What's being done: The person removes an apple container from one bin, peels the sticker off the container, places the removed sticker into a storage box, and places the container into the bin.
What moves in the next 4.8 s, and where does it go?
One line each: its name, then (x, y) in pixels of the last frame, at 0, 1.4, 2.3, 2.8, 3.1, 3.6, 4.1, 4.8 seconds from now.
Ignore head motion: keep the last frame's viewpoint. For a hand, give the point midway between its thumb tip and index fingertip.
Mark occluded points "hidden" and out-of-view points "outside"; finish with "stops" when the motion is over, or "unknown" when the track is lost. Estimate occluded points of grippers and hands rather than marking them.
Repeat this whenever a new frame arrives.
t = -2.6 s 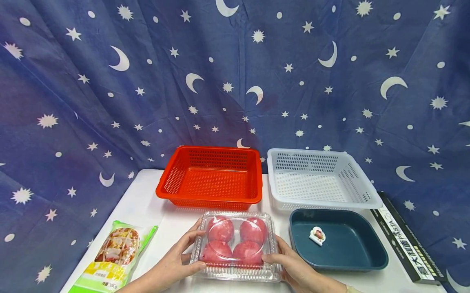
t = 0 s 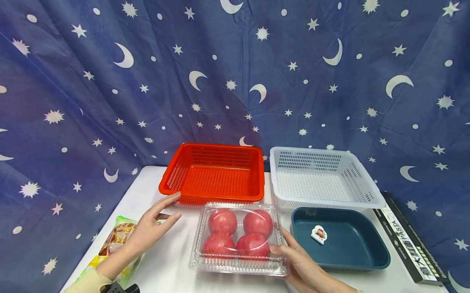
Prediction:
clear plastic container of red apples: (238, 237) (255, 206) (258, 171) (249, 158) (242, 154) (231, 153) (223, 157) (217, 164)
left hand: (179, 205) (169, 191) stops
right hand: (272, 234) (290, 206) (288, 172) (276, 158) (268, 155) (254, 153) (244, 155) (234, 160)

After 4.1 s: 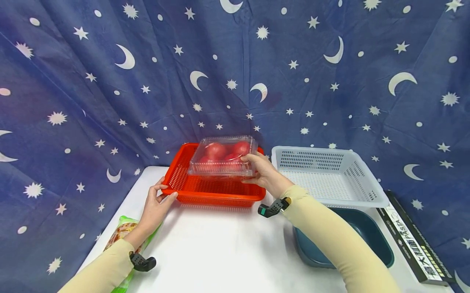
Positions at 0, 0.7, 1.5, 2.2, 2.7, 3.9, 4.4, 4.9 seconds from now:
clear plastic container of red apples: (224, 157) (218, 164) (214, 167) (216, 169) stops
right hand: (245, 154) (235, 160) (232, 162) (232, 165) (236, 170) (238, 173) (239, 169) (243, 164)

